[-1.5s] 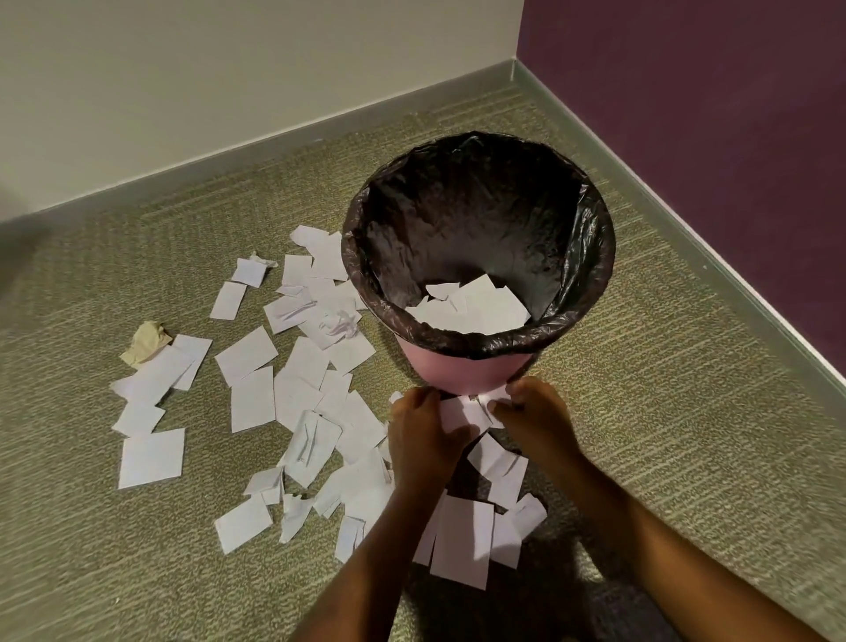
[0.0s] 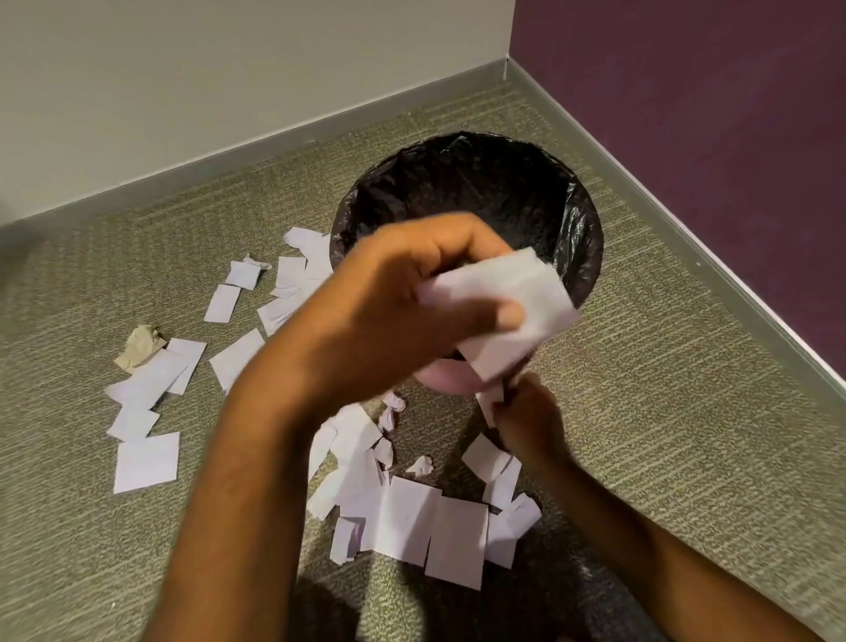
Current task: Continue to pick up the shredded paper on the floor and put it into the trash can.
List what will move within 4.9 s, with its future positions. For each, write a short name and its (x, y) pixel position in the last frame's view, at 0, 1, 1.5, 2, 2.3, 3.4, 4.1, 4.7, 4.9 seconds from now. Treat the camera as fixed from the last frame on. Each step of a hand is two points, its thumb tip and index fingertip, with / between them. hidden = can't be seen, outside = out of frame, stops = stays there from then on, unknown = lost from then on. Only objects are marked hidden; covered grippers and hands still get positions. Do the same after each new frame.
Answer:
torn white paper piece: (490, 401) (618, 178) hidden hidden hidden hidden hidden hidden hidden
small crumpled paper scrap: (393, 404) (393, 404) (393, 410) (388, 416) (388, 419) (460, 281) hidden hidden hidden
left hand: (509, 321)/(506, 294) (342, 324)/(345, 319) (400, 435)/(405, 389) (394, 420)/(400, 409) (393, 426)/(398, 419) (487, 305)/(478, 269) (371, 252)/(374, 277) (434, 455)/(421, 447) (444, 495)/(435, 465)
right hand: (497, 392)/(506, 398) (649, 180)/(646, 160) (554, 225)/(553, 206) (435, 454)/(430, 431) (472, 476)/(461, 438) unknown

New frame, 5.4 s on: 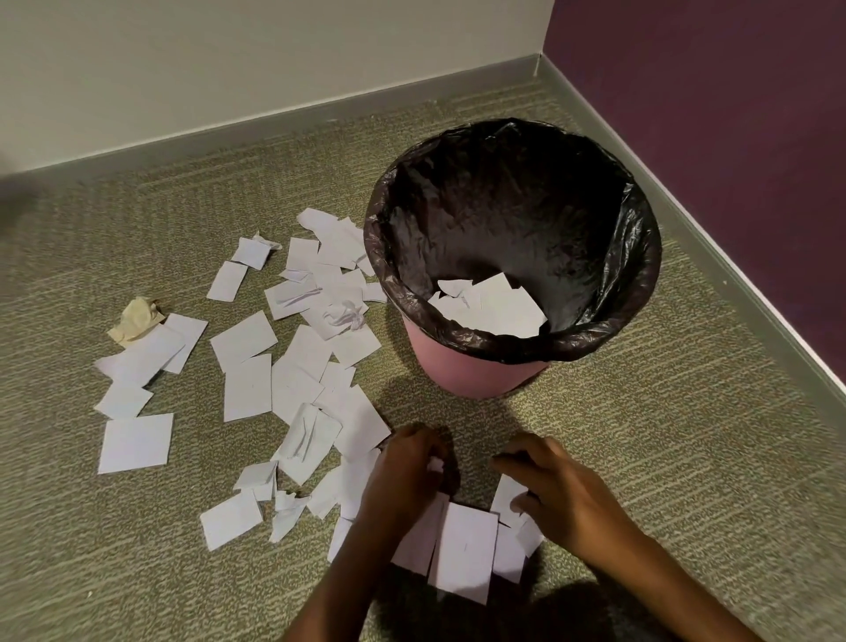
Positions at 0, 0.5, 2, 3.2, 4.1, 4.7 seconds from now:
large white paper rectangle: (464, 551) (464, 551) (470, 563) (709, 248) hidden hidden
bunch of small paper slips: (516, 529) (514, 523) (516, 558) outside hidden hidden
bunch of folded paper scraps: (307, 441) (307, 441) (307, 441) (307, 441) (314, 432) (318, 426)
bunch of torn paper scraps: (348, 484) (348, 484) (348, 484) (348, 484) (348, 484) (366, 472)
left hand: (434, 473)/(446, 467) (470, 472)/(466, 468) (479, 560)/(487, 514) (651, 292)/(651, 329) (354, 266)/(360, 267) (326, 458)/(306, 414)
right hand: (516, 511)/(493, 462) (522, 499)/(498, 457) (510, 570)/(499, 527) (798, 313)/(713, 304) (587, 247)/(570, 211) (382, 480)/(372, 453)

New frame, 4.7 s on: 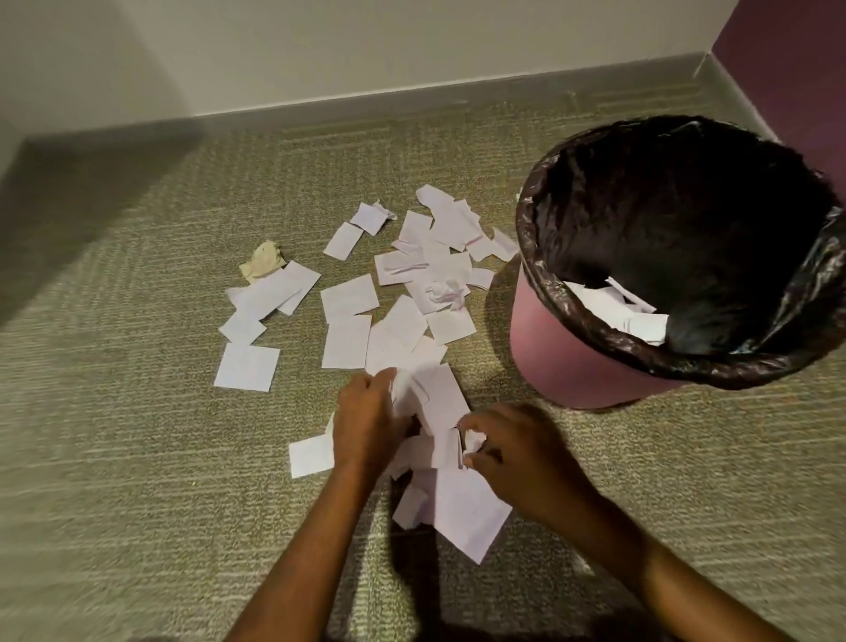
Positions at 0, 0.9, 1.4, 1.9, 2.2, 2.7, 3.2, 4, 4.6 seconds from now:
bunch of folded paper scraps: (403, 393) (402, 399) (401, 345) (615, 202) (630, 297) hidden hidden hidden hidden
bunch of torn paper scraps: (452, 447) (453, 456) (436, 423) (737, 191) hidden hidden hidden hidden hidden
white paper rectangle: (346, 342) (346, 342) (346, 342) (346, 342) (346, 342) (346, 342) (346, 342) (352, 341) (351, 322)
white paper sheet: (442, 397) (442, 397) (442, 397) (442, 397) (442, 397) (442, 397) (442, 397) (423, 389) (443, 383)
left hand: (405, 425)/(394, 379) (397, 408)/(386, 387) (395, 334)/(399, 330) (598, 189)/(598, 154) (669, 208)/(639, 155) (468, 188)/(453, 217) (335, 296)/(326, 301) (359, 377)/(353, 310) (341, 323)/(345, 331)
right hand: (464, 460)/(459, 431) (481, 456)/(461, 445) (484, 408)/(441, 391) (724, 204)/(731, 167) (789, 154)/(789, 97) (630, 137)/(615, 98) (442, 317)/(408, 312) (408, 406)/(443, 377) (444, 387)/(458, 385)

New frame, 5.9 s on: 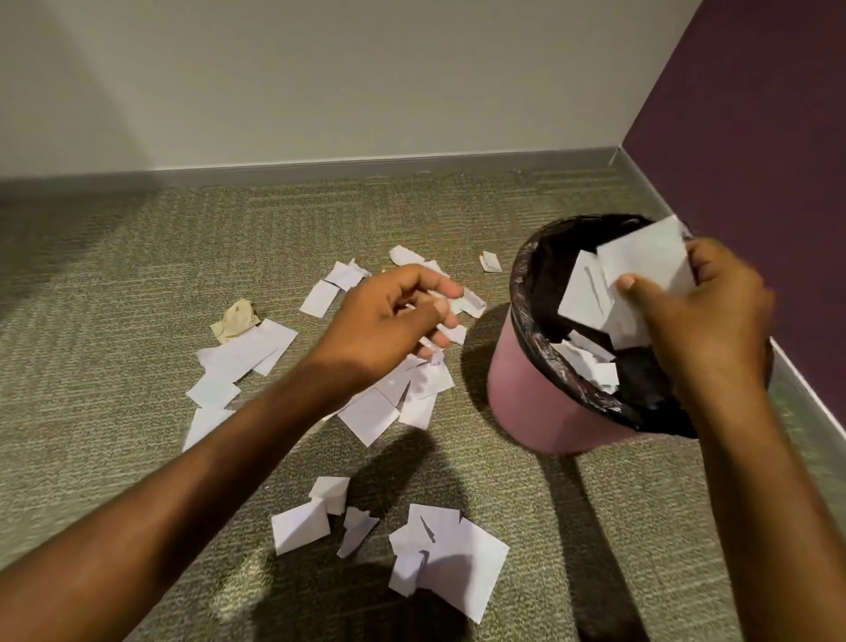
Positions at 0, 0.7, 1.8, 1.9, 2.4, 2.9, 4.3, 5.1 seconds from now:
pair of small paper squares: (309, 516) (318, 510) (302, 539) (302, 538) (304, 543) (321, 528) hidden hidden
small folded paper slips: (408, 559) (408, 559) (400, 566) (394, 561) (343, 547) (369, 505) hidden hidden
left hand: (436, 305)/(452, 298) (344, 503)/(348, 451) (278, 526)/(310, 487) (281, 533)/(310, 491) (320, 547)/(299, 525) (333, 504)/(330, 498) (586, 266)/(591, 269) (436, 568)/(439, 485)
right hand: (628, 271)/(650, 260) (558, 301)/(559, 288) (399, 568)/(396, 554) (397, 573)/(392, 552) (368, 554)/(336, 528) (360, 512)/(352, 506) (641, 314)/(641, 287) (453, 497)/(453, 484)

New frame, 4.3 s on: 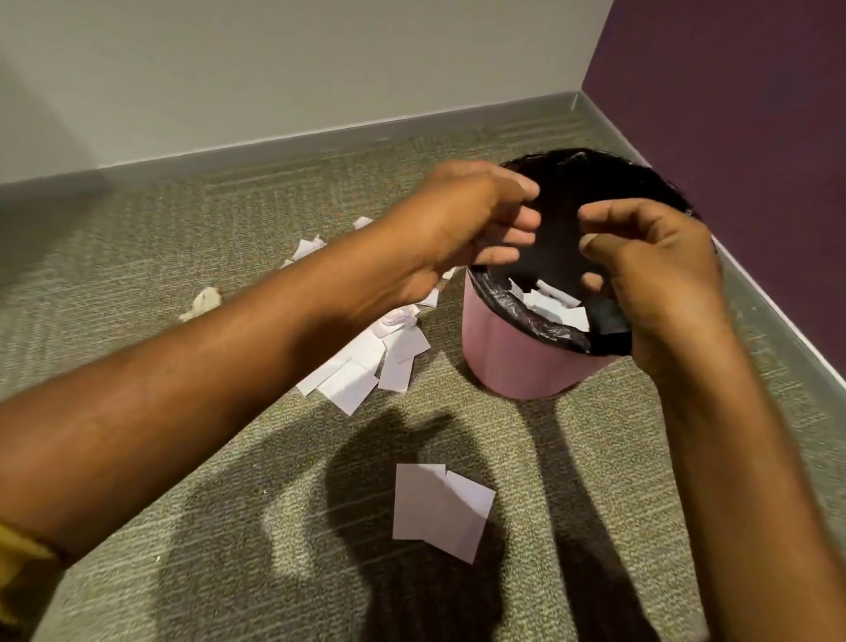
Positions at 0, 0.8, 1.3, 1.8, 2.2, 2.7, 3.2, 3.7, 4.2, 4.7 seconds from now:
two overlapping paper sheets: (443, 510) (441, 508) (426, 506) (420, 476) (390, 394) (551, 217) (552, 308) hidden hidden hidden
left hand: (521, 196)/(529, 201) (424, 518)/(423, 442) (419, 538)/(406, 466) (401, 474)/(386, 464) (371, 379)/(359, 358) (501, 200)/(494, 142) (525, 233)/(509, 200) (306, 250)/(307, 242) (241, 442)/(223, 394) (216, 427)/(199, 404)
right hand: (585, 242)/(582, 214) (428, 447)/(426, 435) (433, 547)/(443, 472) (425, 474)/(443, 462) (405, 374)/(418, 378) (590, 199)/(600, 180) (568, 231)/(581, 213) (445, 235)/(441, 222) (336, 346)/(329, 344) (343, 388)/(346, 372)

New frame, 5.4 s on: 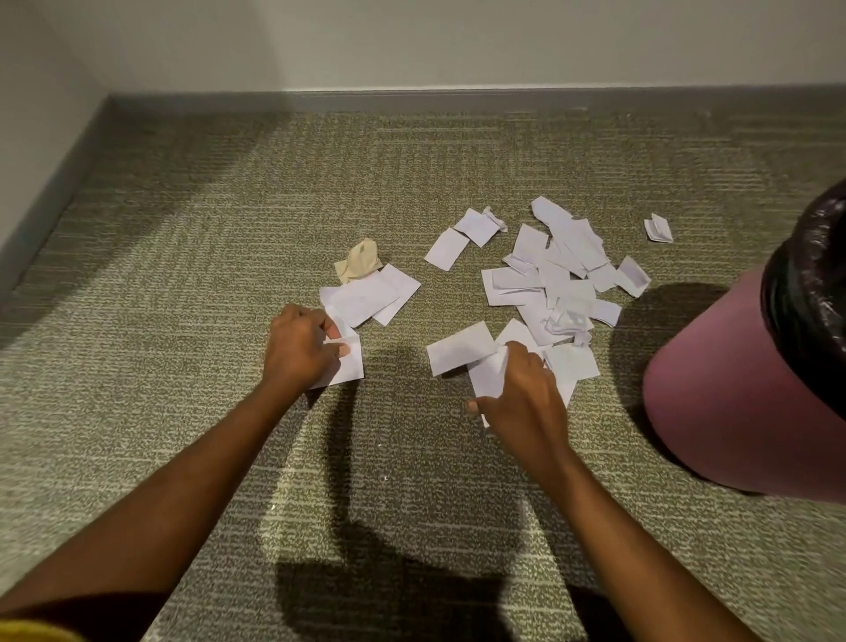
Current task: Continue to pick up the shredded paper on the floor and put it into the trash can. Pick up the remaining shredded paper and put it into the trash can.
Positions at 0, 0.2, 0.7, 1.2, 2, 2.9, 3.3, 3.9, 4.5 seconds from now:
white paper square: (340, 361) (338, 359) (336, 348) (335, 358) (364, 360) (433, 333) (656, 268) outside hidden
bunch of white paper squares: (489, 377) (505, 368) (464, 346) (448, 351) (446, 350) (477, 290) (645, 202) outside hidden
left hand: (347, 354)/(333, 341) (344, 350)/(328, 337) (337, 340)/(322, 323) (333, 340)/(321, 330) (369, 336)/(359, 335) (445, 297)/(420, 286) (608, 174)/(595, 166) outside (659, 253)/(657, 239)
right hand: (469, 407)/(505, 359) (499, 392)/(529, 356) (457, 363)/(473, 333) (449, 380)/(458, 311) (449, 380)/(463, 331) (473, 289)/(490, 289) (640, 194)/(670, 177) outside outside

